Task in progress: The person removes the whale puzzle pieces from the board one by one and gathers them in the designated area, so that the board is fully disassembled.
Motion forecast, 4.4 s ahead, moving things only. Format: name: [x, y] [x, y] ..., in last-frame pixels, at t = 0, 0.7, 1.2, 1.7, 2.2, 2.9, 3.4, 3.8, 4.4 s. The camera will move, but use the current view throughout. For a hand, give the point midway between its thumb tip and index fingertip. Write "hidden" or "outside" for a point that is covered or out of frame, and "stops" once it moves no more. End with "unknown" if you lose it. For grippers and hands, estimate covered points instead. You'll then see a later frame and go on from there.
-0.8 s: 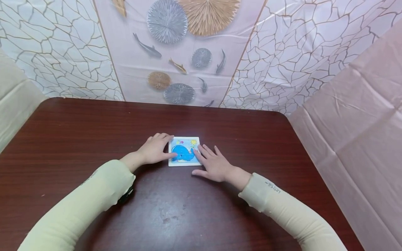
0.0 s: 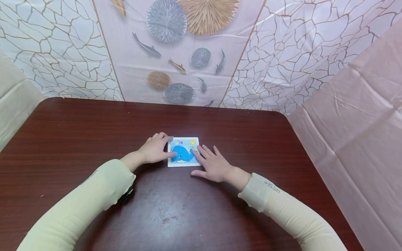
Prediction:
left hand: [179, 145] [178, 146] [178, 146] [177, 143] [177, 140] [178, 139] [178, 139] [177, 138] [172, 135]

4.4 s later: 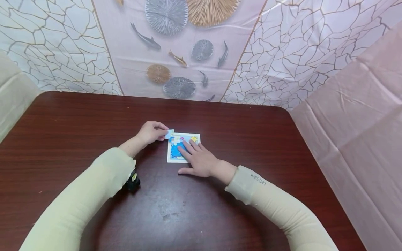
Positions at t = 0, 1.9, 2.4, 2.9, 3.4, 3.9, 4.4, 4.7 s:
light blue corner puzzle piece: [170, 134] [141, 134] stops
left hand: [173, 131] [145, 130] [143, 130] [142, 130] [157, 128] [169, 132] [175, 134] [178, 134]

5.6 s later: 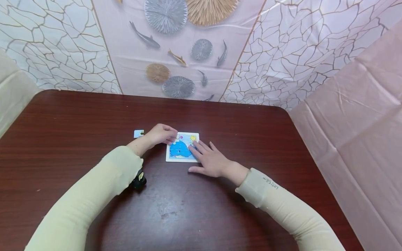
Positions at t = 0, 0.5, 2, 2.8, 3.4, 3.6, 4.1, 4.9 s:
puzzle piece with purple spot: [183, 138] [183, 138] [184, 136] [184, 135] [175, 130] [170, 129] [160, 127] [151, 133]
left hand: [182, 133] [183, 134] [185, 135] [185, 134] [176, 128] [171, 127] [160, 126] [152, 130]

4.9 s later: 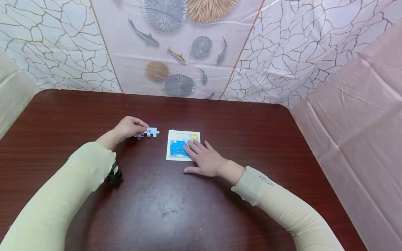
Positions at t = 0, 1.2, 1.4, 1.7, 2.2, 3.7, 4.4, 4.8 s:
left hand: [152, 128] [159, 125] [167, 126] [178, 128] [189, 131] [195, 128] stops

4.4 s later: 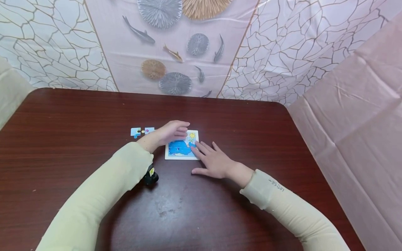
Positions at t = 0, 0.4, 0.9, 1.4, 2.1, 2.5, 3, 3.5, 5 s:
yellow sun puzzle piece: [192, 136] [191, 136] [192, 135] [190, 133] [174, 127] [169, 124] [166, 125] [163, 128] [164, 134]
left hand: [192, 124] [194, 125] [195, 129] [193, 129] [176, 123] [170, 121] [168, 122] [166, 124] [173, 129]

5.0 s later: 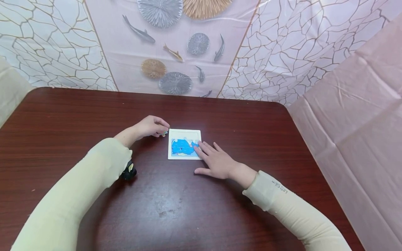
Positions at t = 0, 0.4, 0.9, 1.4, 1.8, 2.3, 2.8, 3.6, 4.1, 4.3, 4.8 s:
blue whale-head puzzle piece: [177, 144] [177, 144] [177, 144] [177, 144] [177, 144] [177, 144] [177, 144] [178, 144] [174, 140] [170, 139] [159, 137]
left hand: [173, 129] [177, 134] [179, 136] [182, 136] [182, 137] [182, 138] [182, 139] [181, 141] [177, 137] [173, 135] [162, 134]

